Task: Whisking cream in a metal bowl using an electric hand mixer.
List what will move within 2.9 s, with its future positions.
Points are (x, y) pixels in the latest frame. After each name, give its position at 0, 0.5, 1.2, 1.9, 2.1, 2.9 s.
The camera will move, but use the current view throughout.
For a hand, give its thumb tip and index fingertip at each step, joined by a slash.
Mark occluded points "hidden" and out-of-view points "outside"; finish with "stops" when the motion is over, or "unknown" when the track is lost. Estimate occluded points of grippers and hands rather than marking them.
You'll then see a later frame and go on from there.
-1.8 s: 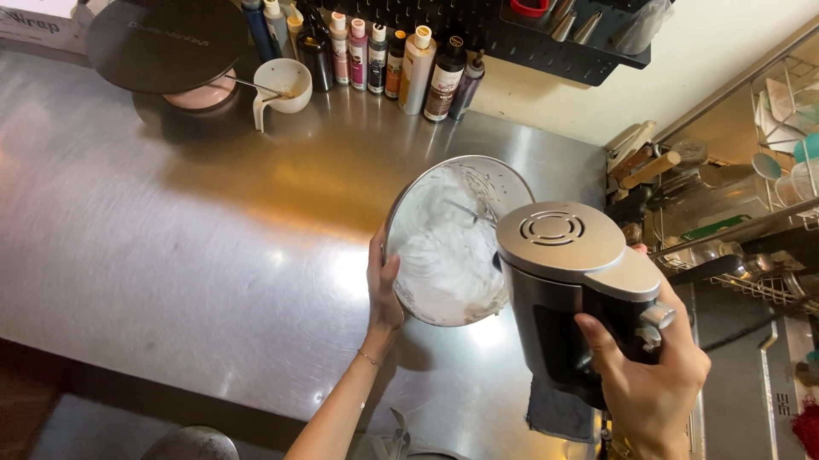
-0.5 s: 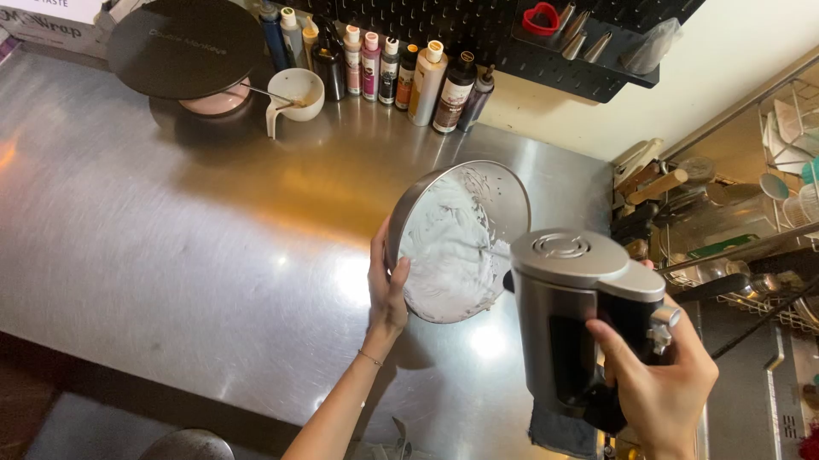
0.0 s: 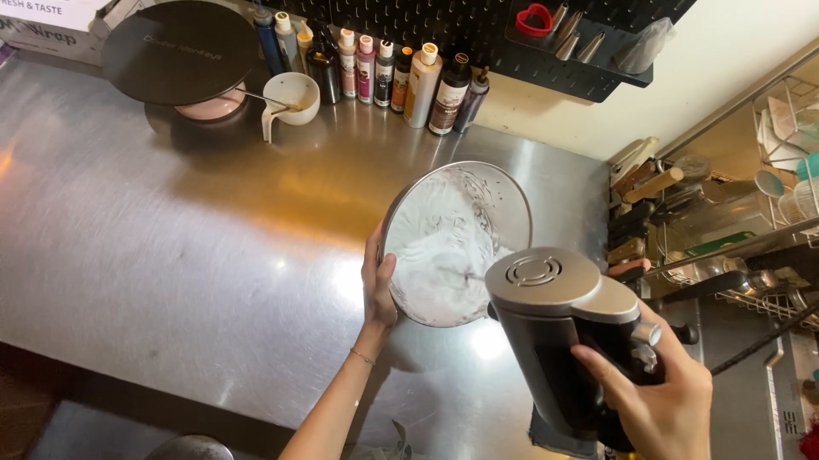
metal mixing bowl of cream: (457, 244) (462, 243) (450, 238) (461, 244) (456, 234) (427, 260)
black and silver electric hand mixer: (571, 340) (577, 315) (557, 326) (584, 301) (556, 336) (488, 271)
left hand: (392, 258)/(389, 221) (397, 259)/(394, 220) (386, 256)/(381, 220) (401, 254)/(395, 216) (392, 250)/(396, 216) (377, 263)/(386, 272)
right hand: (577, 353)/(604, 300) (578, 345)/(623, 302) (567, 339)/(599, 297) (588, 323)/(635, 288) (576, 337)/(614, 296) (466, 241)/(485, 223)

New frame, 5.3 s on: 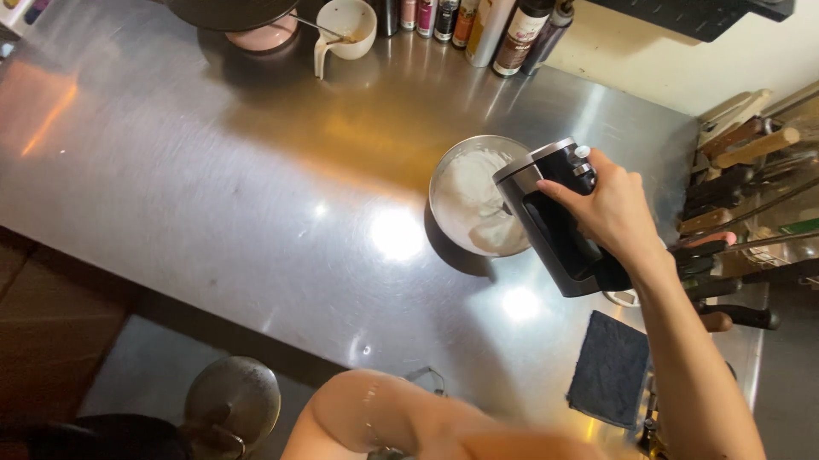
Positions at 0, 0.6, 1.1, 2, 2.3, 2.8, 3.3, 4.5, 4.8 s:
metal mixing bowl of cream: (486, 195) (509, 198) (508, 203) (495, 190) (498, 178) (516, 172) (511, 154) (464, 152) (510, 166)
black and silver electric hand mixer: (561, 217) (560, 218) (580, 237) (582, 235) (575, 269) (599, 260) (620, 263) (605, 265) (639, 256)
left hand: (724, 17)/outside (457, 190)/(456, 174) (462, 217)/(456, 214) (447, 239)/(435, 234) (443, 230)/(431, 222) (458, 233)/(443, 232) (455, 224)/(446, 199) (442, 227)/(446, 226) (451, 234)/(433, 174)
right hand: (536, 187)/(566, 176) (543, 184)/(571, 170) (563, 201)/(597, 173) (577, 244)/(617, 195) (595, 270)/(644, 212) (633, 270)/(689, 233) (648, 275)/(707, 238) (595, 285)/(677, 240) (632, 274)/(728, 247)

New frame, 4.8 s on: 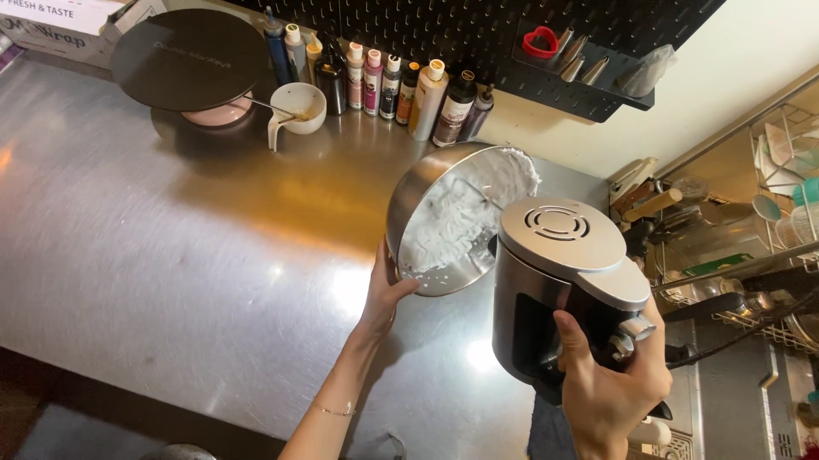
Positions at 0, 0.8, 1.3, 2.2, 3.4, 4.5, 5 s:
metal mixing bowl of cream: (462, 220) (456, 219) (458, 216) (452, 212) (438, 209) (452, 197) (454, 195)
black and silver electric hand mixer: (566, 291) (539, 323) (567, 308) (581, 307) (548, 343) (563, 309) (570, 279)
left hand: (414, 283)/(394, 229) (415, 286)/(401, 233) (413, 281)/(393, 221) (412, 283)/(394, 223) (402, 283)/(383, 227) (412, 271)/(388, 209) (415, 268)/(388, 206)
right hand: (562, 307)/(628, 280) (559, 330)/(603, 280) (561, 329)/(599, 291) (595, 316)/(637, 290) (562, 365)/(608, 313) (584, 322)/(628, 288) (575, 299)/(615, 267)

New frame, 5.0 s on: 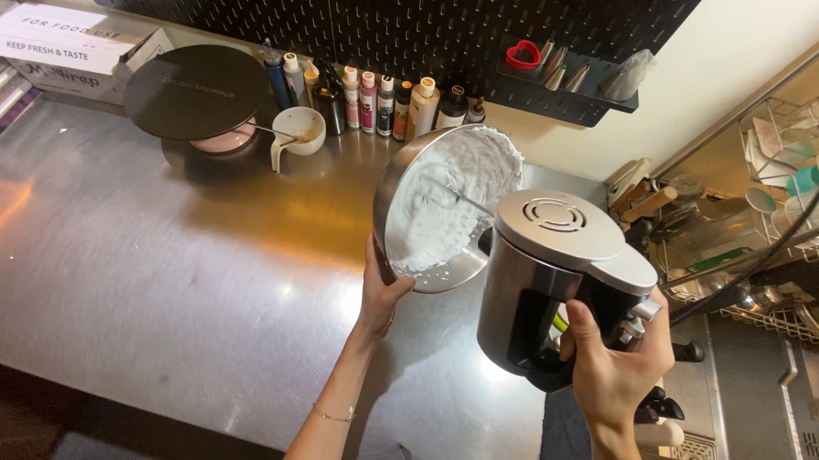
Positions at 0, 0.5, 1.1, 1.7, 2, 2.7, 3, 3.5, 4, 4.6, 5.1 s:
metal mixing bowl of cream: (448, 208) (455, 215) (466, 217) (471, 217) (456, 210) (454, 208) (470, 223) (460, 221) (451, 218) stops
black and silver electric hand mixer: (561, 284) (587, 292) (587, 284) (600, 290) (577, 311) (577, 319) (598, 299) (581, 295) (555, 315) (573, 299) (578, 309)
left hand: (413, 280)/(386, 221) (414, 285)/(391, 223) (420, 288)/(406, 237) (429, 287)/(410, 233) (421, 281)/(395, 223) (420, 281)/(395, 221) (426, 288)/(405, 228) (417, 288)/(399, 235) (415, 284)/(392, 228) stops
right hand: (566, 303)/(603, 270) (581, 309)/(622, 267) (590, 319)/(627, 281) (606, 315)/(641, 285) (585, 324)/(610, 295) (581, 325)/(624, 284) (631, 314)/(668, 295) (600, 313)/(635, 288) (573, 319)/(615, 276) (577, 316)/(628, 276) (576, 325)/(614, 285)

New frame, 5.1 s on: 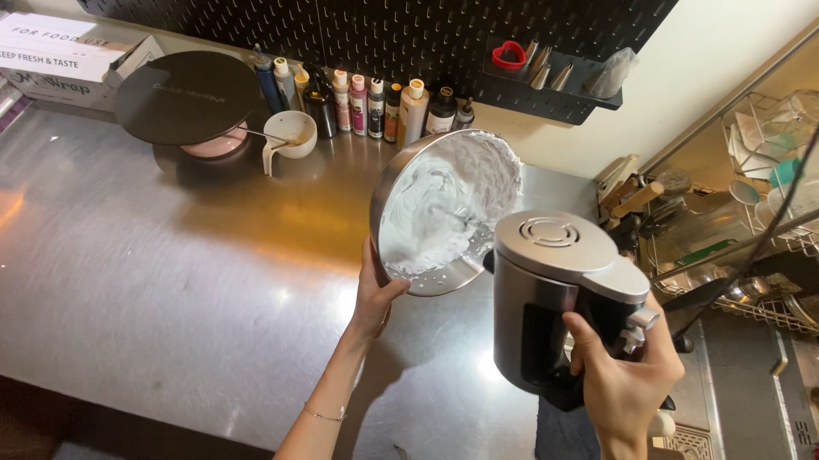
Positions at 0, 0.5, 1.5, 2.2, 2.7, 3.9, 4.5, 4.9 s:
metal mixing bowl of cream: (445, 212) (446, 211) (455, 227) (460, 234) (436, 216) (468, 246) (447, 224) (449, 225)
black and silver electric hand mixer: (566, 303) (534, 338) (555, 349) (547, 324) (560, 339) (596, 294) (548, 322) (553, 313)
left hand: (405, 283)/(386, 226) (402, 281)/(387, 229) (410, 288)/(392, 228) (415, 296)/(398, 244) (408, 287)/(388, 241) (422, 301)/(404, 245) (410, 286)/(389, 238) (413, 287)/(394, 240)
right hand: (564, 319)/(601, 278) (555, 363)/(606, 295) (573, 384)/(622, 305) (559, 363)/(602, 293) (575, 349)/(624, 298) (595, 319)/(648, 273) (570, 319)/(605, 269) (564, 315)/(607, 261)

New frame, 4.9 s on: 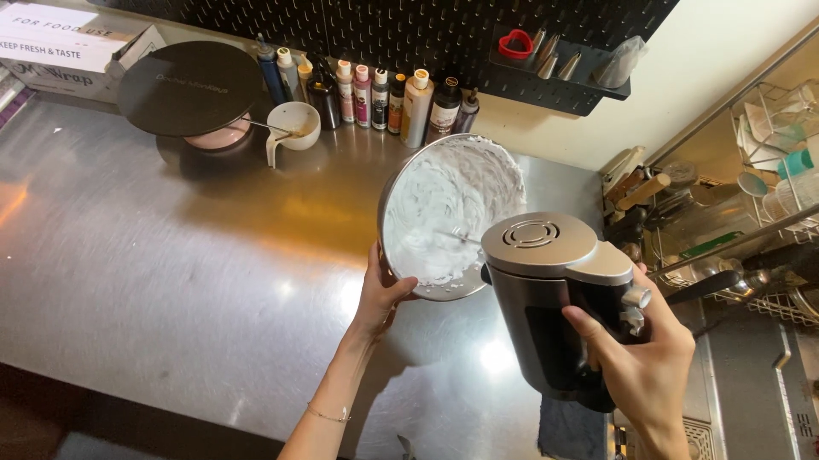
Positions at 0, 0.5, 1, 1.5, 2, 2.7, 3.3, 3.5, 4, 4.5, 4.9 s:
metal mixing bowl of cream: (452, 217) (450, 212) (460, 226) (463, 229) (453, 209) (466, 215) (462, 223) (472, 227) (462, 235) (443, 230) (443, 233)
black and silver electric hand mixer: (558, 304) (563, 289) (592, 282) (576, 302) (561, 309) (571, 317) (589, 329) (598, 322) (560, 329) (552, 311) (562, 309)
left hand: (416, 279)/(396, 231) (415, 278)/(396, 231) (421, 282)/(400, 228) (423, 289)/(400, 229) (431, 280)/(395, 224) (421, 280)/(403, 231) (421, 286)/(403, 234) (431, 288)/(408, 231) (426, 295)/(410, 247) (420, 287)/(394, 243) (423, 287)/(395, 246)
right hand: (568, 306)/(613, 252) (573, 303)/(607, 263) (606, 293)/(639, 269) (568, 329)/(628, 267) (567, 308)/(640, 267) (586, 329)/(623, 276) (590, 350)/(630, 286) (610, 323)/(666, 278) (584, 320)/(632, 269) (584, 306)/(601, 263) (649, 276)/(611, 252)

